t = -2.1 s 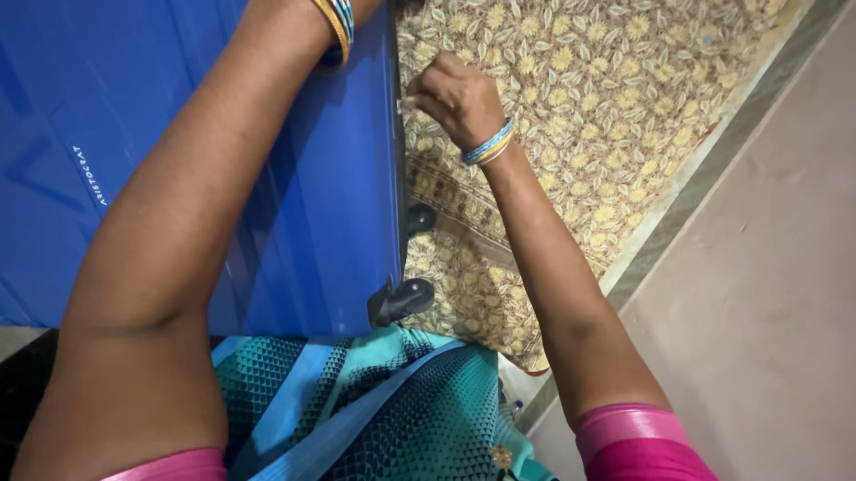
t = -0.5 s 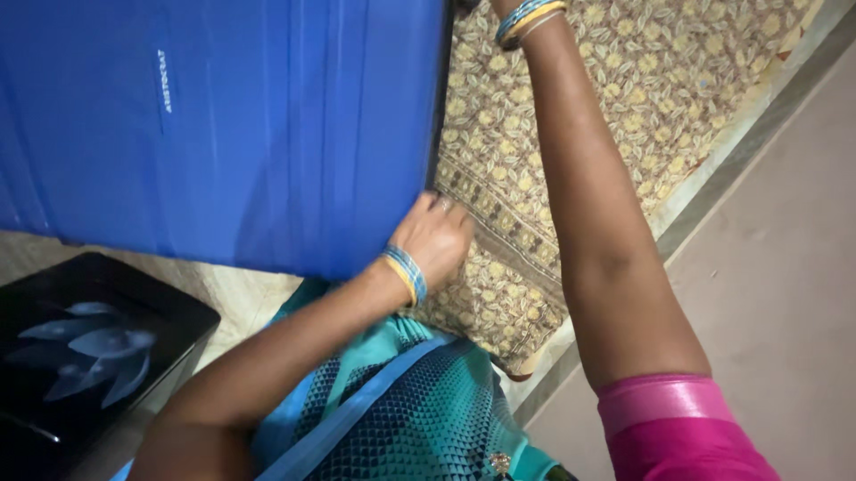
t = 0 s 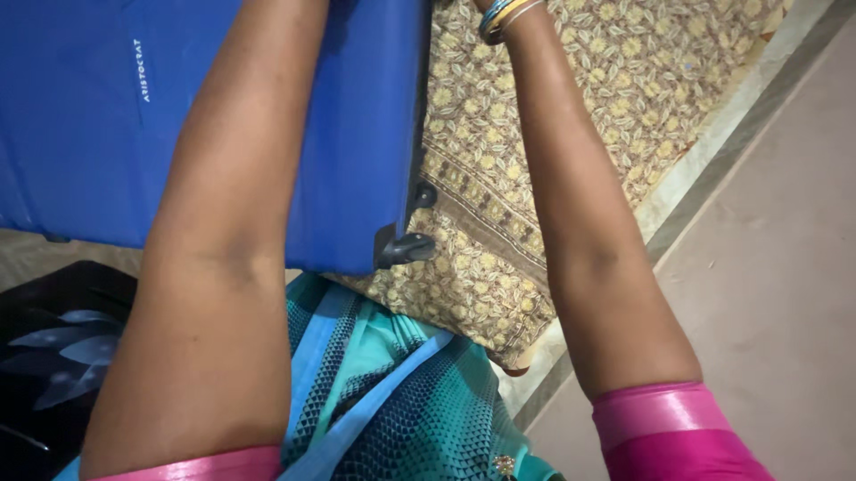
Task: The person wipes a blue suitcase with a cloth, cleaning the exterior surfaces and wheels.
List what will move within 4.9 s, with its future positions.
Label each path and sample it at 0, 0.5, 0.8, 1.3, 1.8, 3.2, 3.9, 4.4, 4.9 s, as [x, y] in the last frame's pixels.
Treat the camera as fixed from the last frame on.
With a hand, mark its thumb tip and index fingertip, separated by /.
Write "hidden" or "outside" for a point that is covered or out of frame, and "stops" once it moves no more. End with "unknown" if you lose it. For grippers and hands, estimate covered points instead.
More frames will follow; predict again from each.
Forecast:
blue hard-shell suitcase: [181, 94] [208, 110] [233, 114] [273, 98] [277, 91] [241, 68] [245, 108] [247, 108] [258, 105]

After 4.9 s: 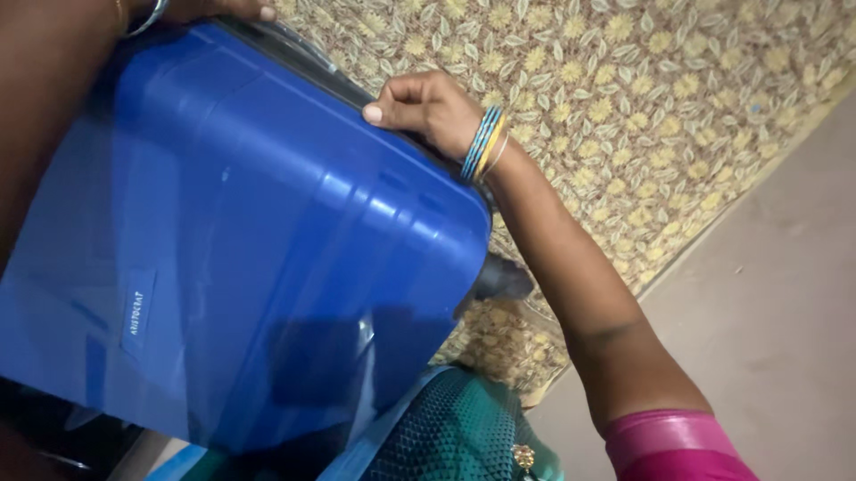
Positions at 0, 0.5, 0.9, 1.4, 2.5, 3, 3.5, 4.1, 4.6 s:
blue hard-shell suitcase: [214, 234] [221, 232] [216, 232] [213, 229] [202, 259] [127, 330] [151, 292] [161, 252] [164, 278]
left hand: [292, 34]/[278, 36] [347, 59]/[333, 57] [360, 115]/[342, 104] [367, 113]/[357, 104] [302, 73]/[301, 43] [349, 256]/[287, 150] [368, 229]/[303, 138] [296, 303]/[260, 239] [178, 358]/[146, 313]
right hand: [364, 113]/[391, 132] [442, 107]/[433, 101] [457, 163]/[442, 146] [453, 151]/[447, 144] [442, 110]/[441, 108] [455, 242]/[451, 203] [379, 227]/[403, 158] [283, 264]/[300, 208] [228, 277]/[274, 233]

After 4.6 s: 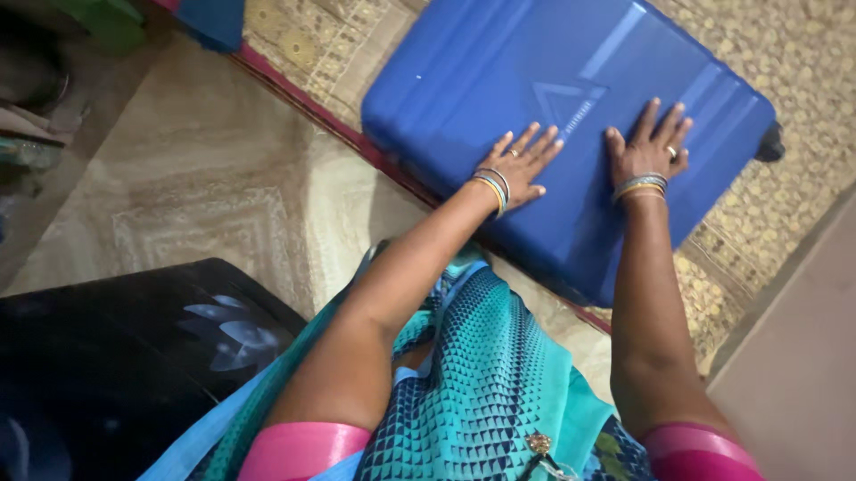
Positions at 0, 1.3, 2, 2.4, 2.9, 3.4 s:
blue hard-shell suitcase: [568, 127] [538, 56] [556, 95] [547, 89] [532, 47] [553, 70]
left hand: [542, 192]/[560, 140] [423, 66]/[457, 10] outside/[527, 9] [490, 19]/[496, 31] [405, 23]/[404, 39] [477, 34]/[472, 41]
right hand: [608, 132]/[657, 101] [501, 17]/outside outside outside outside [500, 4]/[511, 14]

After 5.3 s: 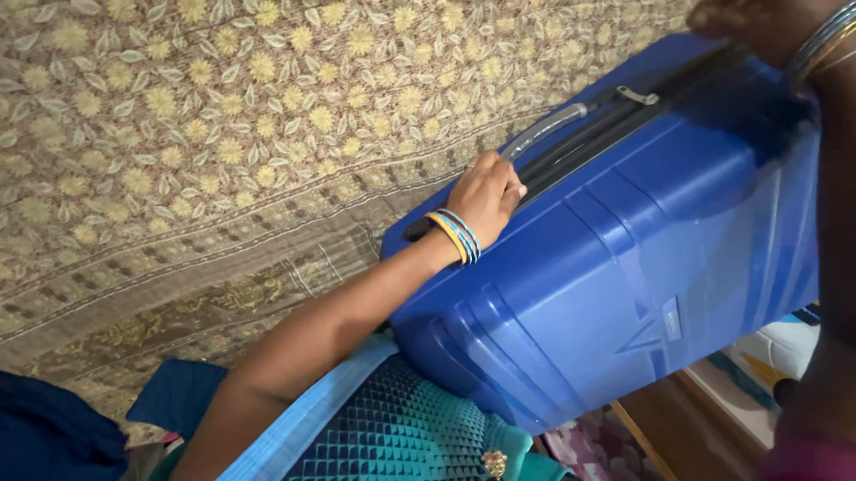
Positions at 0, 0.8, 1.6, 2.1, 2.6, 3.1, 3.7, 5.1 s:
blue hard-shell suitcase: [622, 234] [622, 233] [623, 233] [630, 235] [631, 238] [632, 231] [624, 238] [560, 316]
left hand: [519, 189]/[509, 189] [517, 185]/[507, 185] [517, 188]/[509, 186] [529, 176]/[528, 159] [565, 152]/[571, 134] [562, 145]/[561, 144] [490, 195]/[495, 190] [375, 291]/[378, 284]

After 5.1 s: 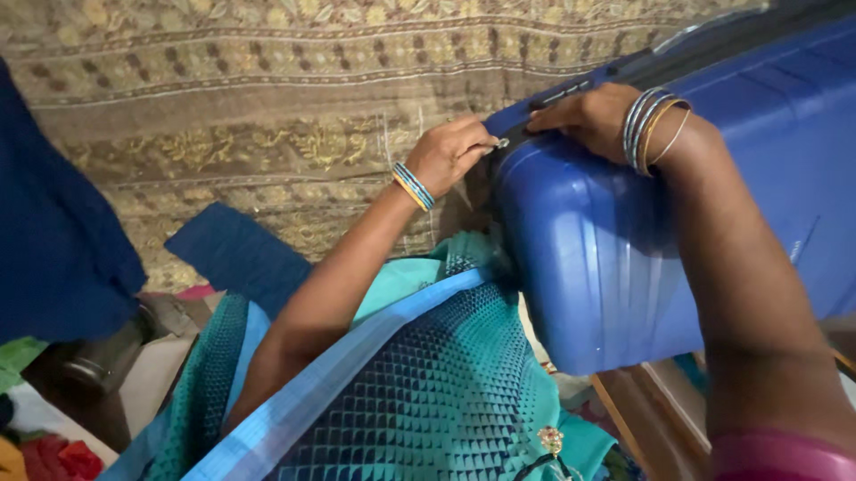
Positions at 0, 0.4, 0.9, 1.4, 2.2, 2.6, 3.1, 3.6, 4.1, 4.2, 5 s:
blue hard-shell suitcase: [709, 194] [690, 216] [691, 261] [702, 313] [645, 282] [634, 274] [653, 267] [681, 219] [694, 226] [692, 223] [748, 138]
left hand: [485, 150]/[490, 142] [477, 178]/[480, 169] [474, 198]/[474, 195] [482, 172]/[481, 164] [481, 173]/[477, 171] [472, 158]/[469, 152] [471, 169]/[476, 172] unknown
right hand: [559, 132]/[532, 123] [533, 145]/[511, 134] [525, 177]/[506, 159] [546, 246]/[532, 221] [608, 344]/[599, 317] [569, 318]/[560, 294] [571, 312]/[558, 281] [520, 270]/[507, 252] [469, 272]/[458, 250] [444, 274]/[436, 249] unknown

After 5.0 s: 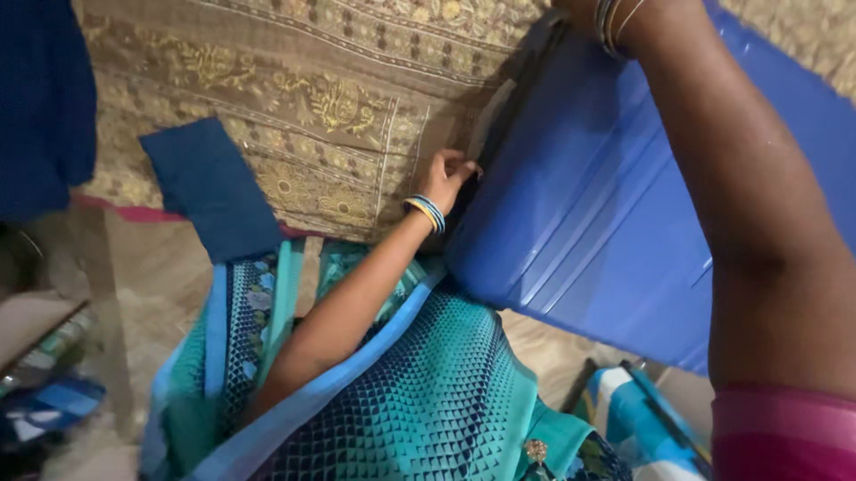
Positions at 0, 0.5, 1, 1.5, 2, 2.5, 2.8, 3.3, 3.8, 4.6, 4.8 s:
blue hard-shell suitcase: [675, 200] [644, 192] [642, 162] [694, 118] [686, 109] [683, 102] [684, 93] [692, 86] [704, 85] [739, 150] [751, 177]
left hand: [472, 168]/[460, 161] [490, 142]/[477, 143] [502, 110]/[488, 124] [581, 11]/[555, 28] [556, 1]/[550, 15] [536, 60]/[540, 47] [541, 55]/[537, 47] [534, 57]/[532, 48] [516, 66]/[511, 52] [557, 115]/[540, 67] [584, 140]/[591, 65]

